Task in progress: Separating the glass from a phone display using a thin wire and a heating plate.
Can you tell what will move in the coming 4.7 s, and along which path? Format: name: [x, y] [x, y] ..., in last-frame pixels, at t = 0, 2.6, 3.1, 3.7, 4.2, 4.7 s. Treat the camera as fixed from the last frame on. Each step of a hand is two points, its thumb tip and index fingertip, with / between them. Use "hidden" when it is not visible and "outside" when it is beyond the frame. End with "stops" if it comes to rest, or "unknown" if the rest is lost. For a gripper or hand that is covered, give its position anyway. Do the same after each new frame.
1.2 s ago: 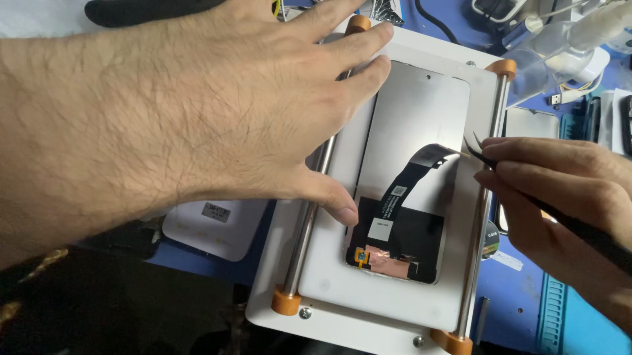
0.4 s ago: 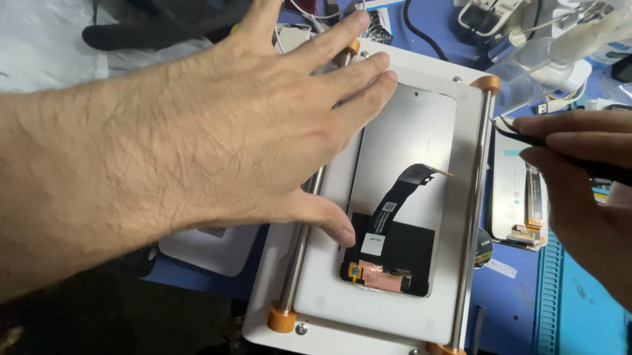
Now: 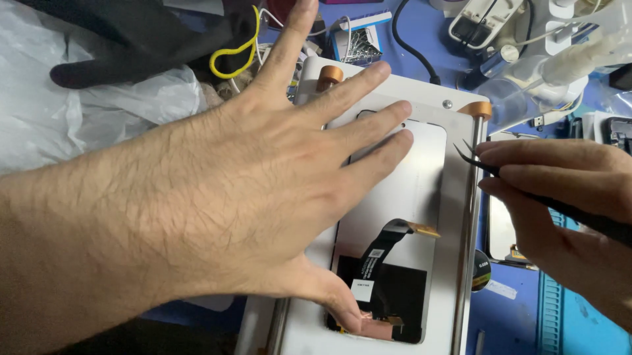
black curved tweezers: [548, 202] outside outside outside [601, 237] [570, 230]
left hand: [369, 333]/[406, 128] outside outside [358, 277]/[363, 229] [480, 184]/[462, 159] [451, 171]/[447, 155]
right hand: [491, 174]/[493, 173] outside outside outside/[591, 348] [561, 216]/[543, 193] [588, 255]/[581, 209]

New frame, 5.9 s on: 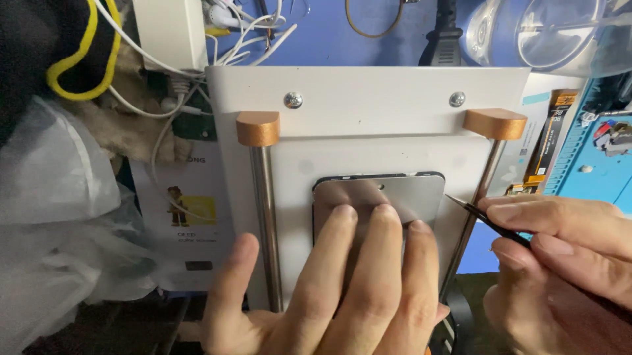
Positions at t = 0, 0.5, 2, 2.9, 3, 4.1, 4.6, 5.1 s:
black curved tweezers: [538, 250] [538, 249] [530, 269] [545, 298] [539, 303] [534, 297] [531, 299] [529, 301]
left hand: [403, 263]/[409, 221] [437, 275]/[414, 229] [424, 293]/[417, 231] [462, 302]/[446, 250] [479, 281]/[446, 251] [476, 260]/[439, 247] [490, 266]/[438, 247] [493, 261]/[454, 249]
right hand: [505, 271]/[545, 240] [503, 239]/[542, 246] [496, 231]/[525, 233] [497, 229]/[510, 229] [493, 232]/[501, 226] [481, 219]/[487, 223] [483, 231]/[502, 232] [481, 235]/[505, 227]

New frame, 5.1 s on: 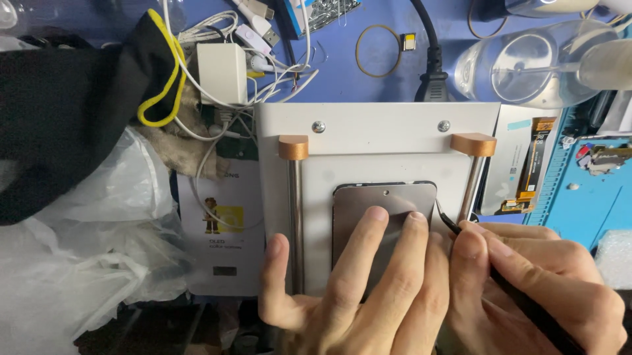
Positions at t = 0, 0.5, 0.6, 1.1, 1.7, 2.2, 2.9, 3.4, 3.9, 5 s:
black curved tweezers: [506, 286] [506, 281] [506, 287] [508, 280] [512, 285] [507, 283] [538, 228] [537, 224] [524, 216] [523, 211]
left hand: [467, 244]/[441, 240] [443, 252]/[435, 246] [445, 248]/[434, 243] [440, 252]/[430, 243] [422, 239]/[423, 242] [429, 248]/[424, 247] [406, 238]/[414, 225] [401, 231]/[410, 223] [401, 238]/[405, 222] [421, 240]/[410, 233]
right hand: [467, 235]/[484, 227] [464, 225]/[475, 226] [465, 227]/[474, 229] [465, 221]/[468, 224] [477, 234]/[473, 232] [467, 227]/[462, 229] [509, 200]/[556, 224] [488, 206]/[536, 218] [491, 182]/[499, 214] [499, 214]/[521, 204]

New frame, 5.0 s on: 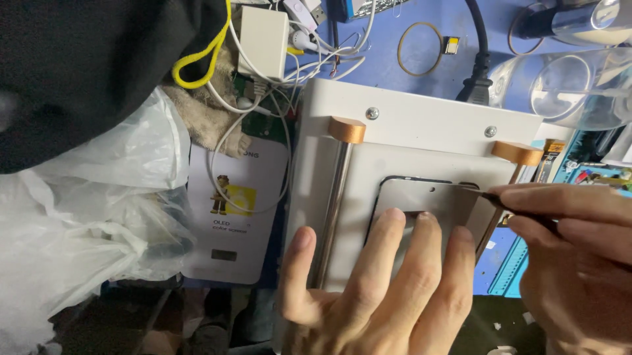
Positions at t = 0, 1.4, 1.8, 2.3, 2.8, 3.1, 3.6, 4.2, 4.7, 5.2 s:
black curved tweezers: [548, 225] [525, 226] [534, 222] [544, 215] [514, 211] [513, 211] [525, 212] [510, 206] [513, 201] [554, 212]
left hand: [476, 242]/[464, 234] [447, 279]/[449, 254] [430, 268]/[438, 252] [428, 256]/[441, 244] [427, 261]/[437, 251] [429, 266]/[436, 258] [427, 274]/[431, 267] [417, 280]/[419, 272] [397, 288]/[407, 260] [397, 283]/[409, 265]
right hand: [521, 226]/[548, 218] [468, 189]/[506, 230] [480, 181]/[513, 224] [493, 185]/[506, 196] [467, 182]/[508, 217] [465, 171]/[468, 194] [471, 170]/[476, 191] [458, 168]/[473, 202] [464, 165]/[479, 192] [529, 201]/[556, 202]

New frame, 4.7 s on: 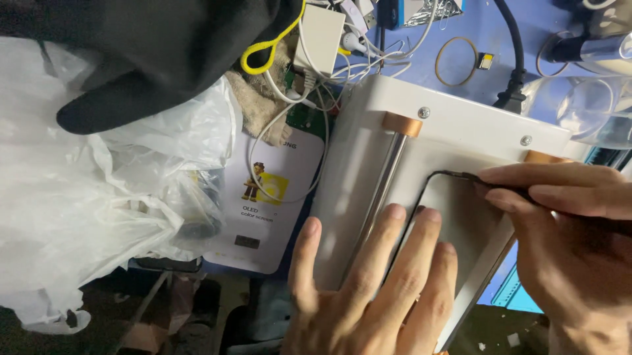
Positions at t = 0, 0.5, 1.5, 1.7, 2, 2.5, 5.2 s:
black curved tweezers: [543, 206] [574, 221] [553, 214] [534, 214] [578, 217] [572, 242] [566, 170]
left hand: [447, 273]/[451, 250] [446, 269]/[452, 255] [449, 270]/[455, 260] [450, 270]/[453, 255] [479, 293]/[449, 217] [436, 228]/[449, 203] [401, 305]/[383, 241]
right hand: [496, 172]/[510, 197] [550, 210]/[577, 212] [497, 179]/[543, 214] [490, 181]/[496, 218] [560, 213]/[540, 198] [552, 220]/[561, 240] [586, 164]/[568, 152]

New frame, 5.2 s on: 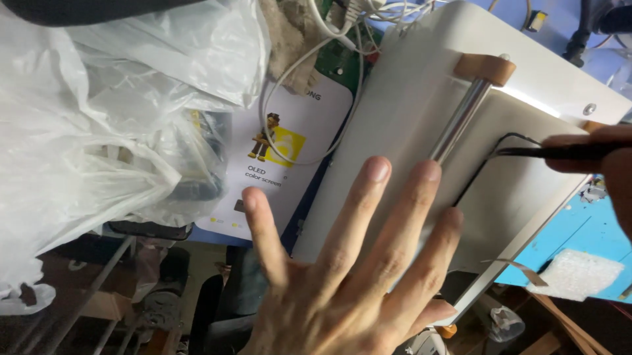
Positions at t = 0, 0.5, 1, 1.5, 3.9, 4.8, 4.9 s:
black curved tweezers: [583, 152] [579, 151] [575, 159] [551, 204] hidden outside outside
left hand: [476, 285]/[454, 213] [478, 299]/[453, 214] [480, 290]/[453, 217] [475, 281]/[453, 233] [398, 312]/[402, 301] [347, 347]/[314, 351] [367, 315]/[362, 321]
right hand: [607, 146]/[585, 134] [610, 139]/[577, 135] [600, 159]/[569, 143] [544, 204]/[558, 199] unknown

